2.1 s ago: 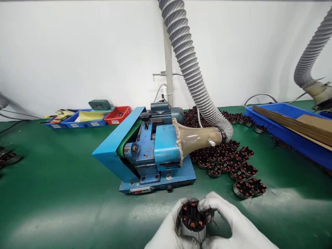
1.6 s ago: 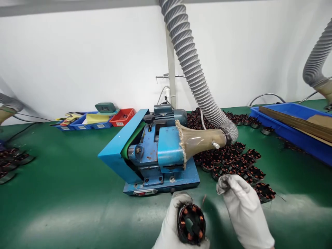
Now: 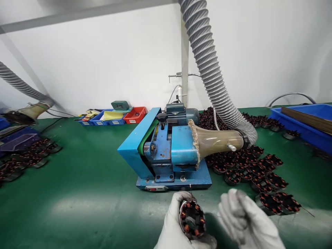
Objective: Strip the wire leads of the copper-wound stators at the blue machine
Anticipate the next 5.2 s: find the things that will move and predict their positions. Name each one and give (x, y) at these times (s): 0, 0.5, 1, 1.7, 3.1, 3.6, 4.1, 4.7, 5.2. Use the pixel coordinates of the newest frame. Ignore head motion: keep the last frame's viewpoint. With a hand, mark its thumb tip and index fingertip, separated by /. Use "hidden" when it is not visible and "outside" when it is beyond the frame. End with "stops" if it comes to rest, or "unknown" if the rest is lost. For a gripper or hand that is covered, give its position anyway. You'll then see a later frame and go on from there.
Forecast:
copper-wound black stator: (192, 219) (195, 222) (198, 225) (189, 182) (192, 216) (191, 219) (201, 228) (189, 193) (186, 179)
right hand: (237, 195)/(234, 215) (245, 187)/(238, 185) (227, 173)/(224, 170) (183, 176)/(182, 172) (200, 208)/(196, 205) (218, 214)/(209, 188) (217, 190)/(211, 186) (186, 192)/(190, 178) (183, 173)/(182, 169)

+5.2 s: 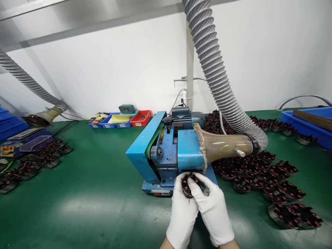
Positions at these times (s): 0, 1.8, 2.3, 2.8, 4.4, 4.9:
copper-wound black stator: (192, 185) hidden (68, 171) stops
copper-wound black stator: (242, 185) (245, 187) (220, 240) (214, 225) (198, 224) hidden
right hand: (189, 178)/(188, 174) (239, 192)/(239, 189) (235, 226)/(225, 212) (225, 200)/(222, 192) (236, 208)/(231, 216) (243, 191)/(237, 184)

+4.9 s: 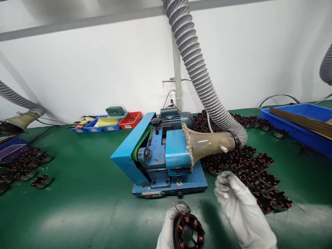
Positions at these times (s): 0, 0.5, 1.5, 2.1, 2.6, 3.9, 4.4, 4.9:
right hand: (223, 184)/(220, 179) (206, 184)/(204, 177) (185, 215)/(184, 193) (194, 240)/(191, 205) (190, 218)/(193, 217) (215, 200)/(204, 198) (221, 189)/(217, 184) (207, 193)/(205, 182)

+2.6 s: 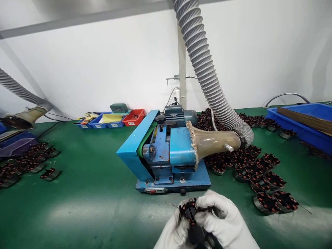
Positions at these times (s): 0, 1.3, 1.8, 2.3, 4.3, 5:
copper-wound black stator: (190, 216) hidden hidden (192, 216) (184, 215) (109, 192)
copper-wound black stator: (267, 203) (267, 203) (267, 203) (267, 203) (267, 203) (253, 211)
right hand: (195, 214)/(197, 214) (220, 198)/(209, 195) (228, 187)/(223, 182) (212, 191)/(209, 179) unknown

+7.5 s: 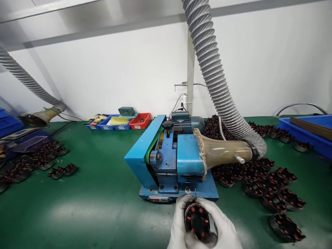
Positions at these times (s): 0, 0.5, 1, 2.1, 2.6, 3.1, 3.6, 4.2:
copper-wound black stator: (198, 221) (200, 236) (202, 232) (199, 237) (191, 229) (198, 235) outside (196, 208)
left hand: (198, 212)/(191, 200) outside/(193, 207) (211, 247)/(193, 207) outside/(193, 213) (185, 197)/(187, 207) (186, 203)/(195, 211) outside/(203, 226) (201, 211)/(190, 193)
right hand: (193, 220)/(197, 201) (232, 202)/(227, 210) (221, 200)/(216, 192) (206, 233)/(203, 222) (212, 228)/(210, 223) outside/(204, 209) (230, 213)/(219, 202) (190, 215)/(195, 191)

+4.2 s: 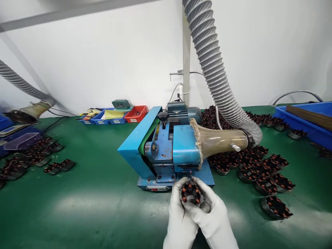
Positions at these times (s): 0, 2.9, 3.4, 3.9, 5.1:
copper-wound black stator: (190, 195) (68, 170) stops
copper-wound black stator: (222, 168) (220, 236) (210, 232) (190, 180) (198, 225)
left hand: (197, 198)/(187, 181) (237, 246)/(224, 218) (219, 242)/(215, 211) (185, 177)/(184, 175) outside/(196, 204)
right hand: (186, 202)/(191, 179) (231, 212)/(234, 214) (225, 183)/(221, 183) (181, 179)/(186, 172) (226, 198)/(228, 222)

